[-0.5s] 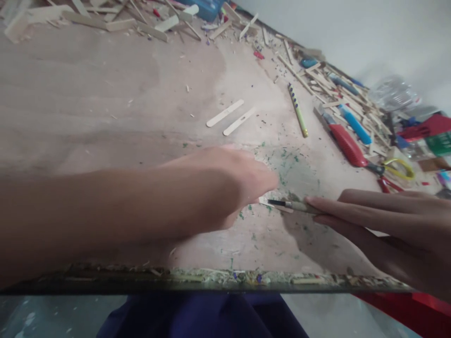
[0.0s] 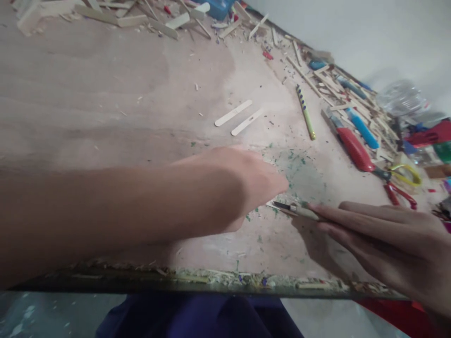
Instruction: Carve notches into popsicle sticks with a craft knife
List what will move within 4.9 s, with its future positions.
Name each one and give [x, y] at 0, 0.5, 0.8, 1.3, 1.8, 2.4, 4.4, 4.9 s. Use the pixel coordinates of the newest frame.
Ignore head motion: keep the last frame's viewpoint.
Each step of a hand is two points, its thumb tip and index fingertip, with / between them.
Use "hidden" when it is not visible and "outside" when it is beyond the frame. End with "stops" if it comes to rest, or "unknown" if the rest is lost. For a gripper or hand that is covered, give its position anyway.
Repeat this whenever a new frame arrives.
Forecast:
craft knife with wooden handle: [321, 219] [326, 227] [330, 232] [336, 224] [329, 251] [326, 254] hidden [316, 248]
wooden popsicle stick: [280, 208] [278, 206] [278, 205] [289, 222] [282, 233] [281, 231] [269, 234] [268, 233]
left hand: [240, 203]/[244, 200] [247, 190]/[240, 213] [259, 191]/[246, 212] [290, 216]/[284, 219] [270, 223]/[249, 234] [277, 243]/[246, 255] [259, 250]/[273, 213] [262, 249]/[257, 214]

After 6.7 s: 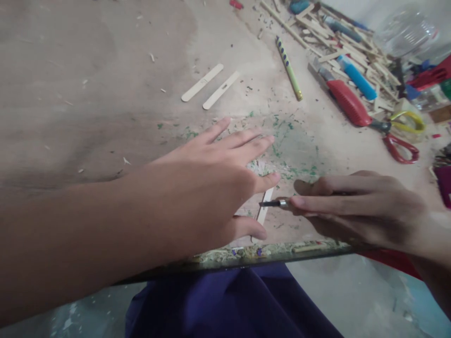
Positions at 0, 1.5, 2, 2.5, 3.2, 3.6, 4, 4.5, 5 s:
craft knife with wooden handle: [307, 207] [315, 217] [314, 220] [312, 223] [311, 230] [309, 231] [310, 220] [311, 214] [310, 214]
left hand: [264, 227]/[270, 179] [264, 227]/[270, 179] [261, 227]/[273, 179] [260, 226]/[271, 179] [260, 227]/[257, 186] [264, 227]/[271, 179] [265, 229]/[271, 178] [262, 230]/[263, 180] [263, 229]/[267, 179]
right hand: [308, 206]/[286, 203] [334, 227]/[298, 210] unknown

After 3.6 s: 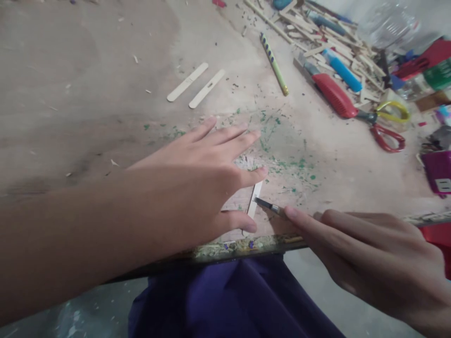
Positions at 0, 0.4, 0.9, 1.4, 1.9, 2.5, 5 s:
craft knife with wooden handle: [300, 222] [300, 211] [300, 205] [300, 206] [298, 208] [290, 209] [300, 159]
wooden popsicle stick: [254, 201] [256, 199] [254, 199] [255, 200] [256, 201] [254, 200] [255, 163]
left hand: [256, 221]/[263, 174] [258, 222]/[263, 173] [255, 223]/[256, 176] [256, 222]/[259, 174] [256, 223]/[259, 175] [255, 223]/[258, 177] [225, 149]/[216, 173]
right hand: [318, 222]/[284, 217] [316, 211]/[281, 210] [306, 210]/[285, 200] [300, 209]/[284, 201] [303, 211]/[282, 202] [295, 215]/[272, 205] [302, 161]/[272, 155]

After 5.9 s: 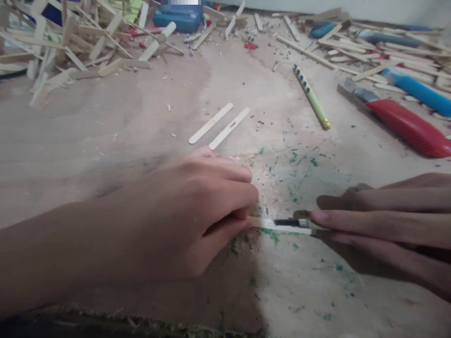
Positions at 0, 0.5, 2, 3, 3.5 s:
wooden popsicle stick: [271, 225] [270, 224] [272, 202] stops
left hand: [245, 207]/[229, 233] [247, 208]/[231, 234] [246, 198]/[232, 215] [250, 201]/[228, 213] [253, 199]/[233, 207]

